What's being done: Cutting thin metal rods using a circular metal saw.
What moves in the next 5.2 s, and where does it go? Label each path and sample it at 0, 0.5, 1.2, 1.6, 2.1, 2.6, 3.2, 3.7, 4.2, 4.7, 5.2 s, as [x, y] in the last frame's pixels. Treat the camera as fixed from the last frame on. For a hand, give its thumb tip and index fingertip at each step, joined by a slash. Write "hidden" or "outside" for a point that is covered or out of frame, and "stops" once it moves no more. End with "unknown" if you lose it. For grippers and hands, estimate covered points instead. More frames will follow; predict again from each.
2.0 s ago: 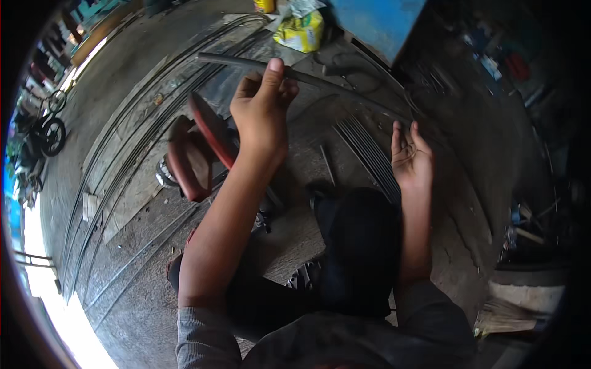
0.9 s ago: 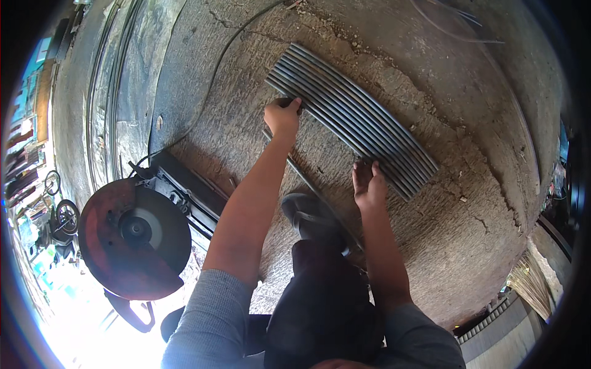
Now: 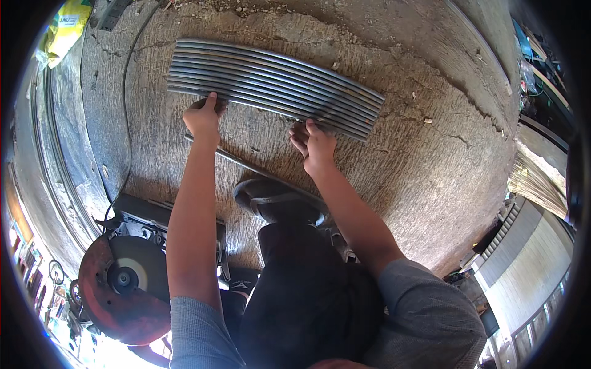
short steel rod: [259, 171] [259, 171] [259, 171] [259, 171] [259, 171] [259, 171] [260, 164] [254, 148] [89, 226] [108, 267] [133, 247]
saw vise screw handle: [220, 269] [220, 269] [220, 269] [220, 269] [220, 269] [220, 269] [220, 269] [220, 269] [235, 228] [232, 232] [229, 254]
left hand: [214, 94]/[214, 97] [213, 92]/[213, 95] [216, 92]/[217, 96] [211, 92]/[213, 96] [227, 99]/[227, 100] [252, 109]/[239, 99] [231, 198]/[221, 183] [235, 238]/[230, 225] [235, 236]/[241, 221] [229, 234]/[230, 226] [226, 254]/[227, 249]
right hand: [309, 120]/[307, 123] [311, 120]/[306, 124] [314, 120]/[307, 123] [312, 119]/[305, 121] [308, 123]/[305, 125] [270, 171]/[274, 159] [275, 162]/[277, 150] [270, 151]/[269, 140] [112, 190]/[115, 179] [105, 242]/[103, 219] [138, 218]/[138, 196]

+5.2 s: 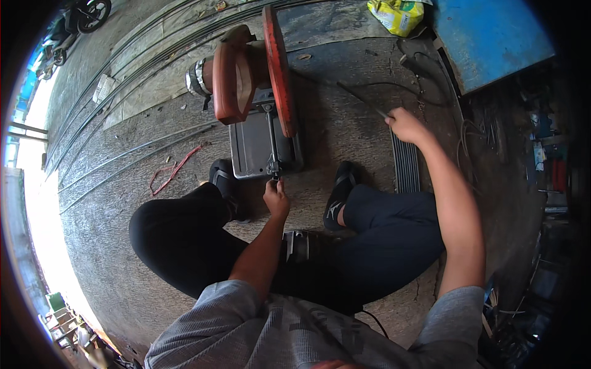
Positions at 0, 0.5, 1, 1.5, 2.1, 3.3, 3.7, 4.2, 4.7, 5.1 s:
short steel rod: [383, 114] [343, 121] [344, 137] stops
left hand: [279, 180]/[278, 181] [279, 182]/[280, 188] [285, 183]/[283, 186] [282, 177]/[272, 181] [267, 183]/[272, 186] unknown
right hand: [387, 119]/[390, 118] [344, 127]/[346, 128] [304, 182]/[299, 186] [279, 180]/[276, 181] [284, 187]/[287, 180] [300, 160]/[299, 159] [294, 173]/[295, 173] [293, 177]/[291, 179] [291, 176]/[298, 178] [304, 181]/[297, 185]

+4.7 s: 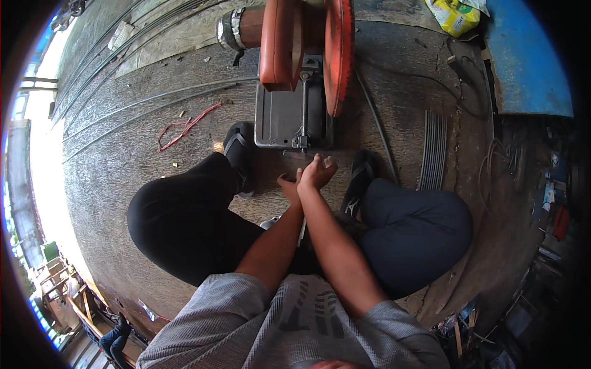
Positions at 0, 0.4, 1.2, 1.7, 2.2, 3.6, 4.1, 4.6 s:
right hand: [319, 155]/[326, 158] [330, 162]/[322, 164] [332, 159]/[326, 163] [317, 155]/[318, 156] [324, 164]/[321, 165] [329, 162]/[321, 165] [323, 159]/[321, 162] [300, 166]/[327, 164]

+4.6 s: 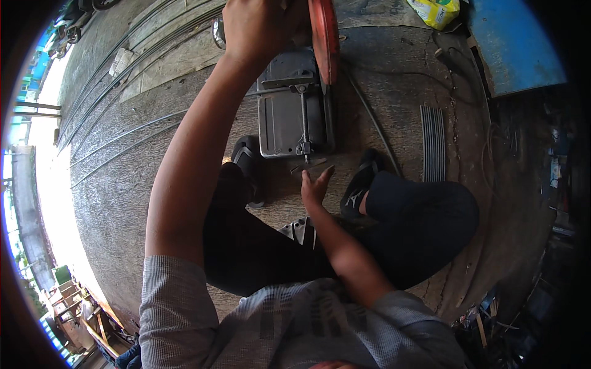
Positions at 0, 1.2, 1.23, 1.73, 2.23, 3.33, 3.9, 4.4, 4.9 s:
long steel rod: [162, 119] [162, 119] [162, 119] [162, 119] [162, 119] [207, 101] [211, 101] [195, 108] [268, 75]
left hand: outside outside outside outside outside [226, 112]/[221, 101] [229, 109]/[225, 108] [210, 116]/[209, 115] [197, 114]/[198, 111]
right hand: [303, 171]/[330, 166] [297, 173]/[310, 167] [301, 171]/[317, 164] [295, 176]/[310, 170] [301, 177]/[313, 172] [302, 186]/[312, 184] [371, 154]/[362, 158] [399, 71]/[401, 66] [353, 85]/[350, 78]

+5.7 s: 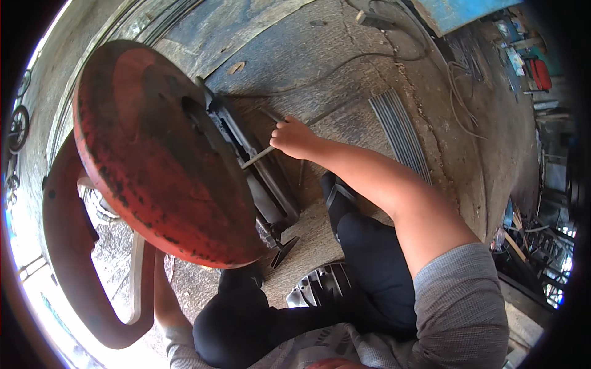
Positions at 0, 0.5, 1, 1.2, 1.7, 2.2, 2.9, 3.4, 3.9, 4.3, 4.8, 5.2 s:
short steel rod: [272, 116] [272, 116] [313, 147] [323, 146] [399, 152] [328, 138] [305, 131] [302, 130] [303, 127] [304, 124] [306, 125] [323, 118]
long steel rod: [256, 159] [262, 149] [298, 134] [298, 134] [298, 134] [298, 134] [298, 134] [298, 134] [278, 141] [281, 140] [287, 137] [304, 133]
left hand: [171, 219]/[169, 211] [191, 220]/[186, 214] [186, 252]/[177, 245] [236, 272]/[221, 268] [377, 193]/[371, 197] [283, 162]/[283, 154] [255, 161]/[264, 152] [252, 159]/[260, 152] [249, 155]/[258, 150] [247, 155]/[255, 149] [253, 152]/[259, 149] [272, 141]/[280, 138]
right hand: [278, 145]/[280, 146] [309, 121]/[304, 120] [314, 153]/[314, 145] [324, 152]/[325, 147] [398, 136]/[393, 144] [358, 120]/[349, 121] [335, 109]/[332, 109] [344, 102]/[341, 101] [342, 101]/[340, 100] [341, 100]/[338, 102] [341, 99]/[341, 101] [360, 92]/[359, 94]

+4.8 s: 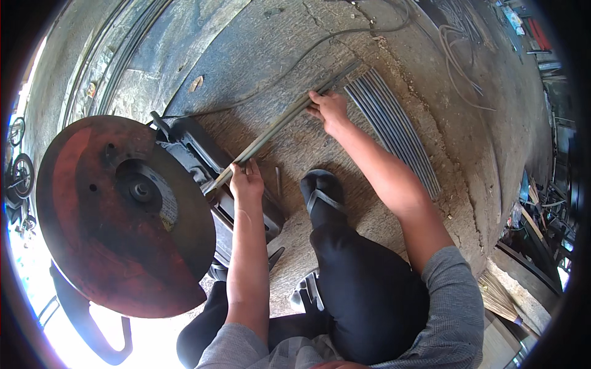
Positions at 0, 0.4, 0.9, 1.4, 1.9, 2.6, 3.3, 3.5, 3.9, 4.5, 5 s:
short steel rod: [280, 127] [296, 116] [295, 118] [284, 127] [276, 126] [279, 125] [280, 120] [280, 120] [281, 122] [278, 119] [270, 120]
long steel rod: [228, 171] [242, 164] [220, 177] [207, 187] [202, 182] [202, 182] [216, 172] [215, 172] [208, 177] [200, 185] [202, 193]
left hand: [230, 165]/[237, 160] [246, 151]/[255, 145] [249, 153]/[258, 148] [238, 163]/[243, 159] [234, 159]/[238, 156] stops
right hand: [312, 91]/[313, 93] [334, 78]/[333, 81] [335, 79]/[335, 79] [322, 89]/[323, 88] [316, 85]/[316, 86] [317, 84]/[318, 83] [314, 83]/[314, 87] [314, 83]/[314, 86] [306, 91]/[309, 90] [278, 113]/[277, 114] [273, 112]/[274, 111]

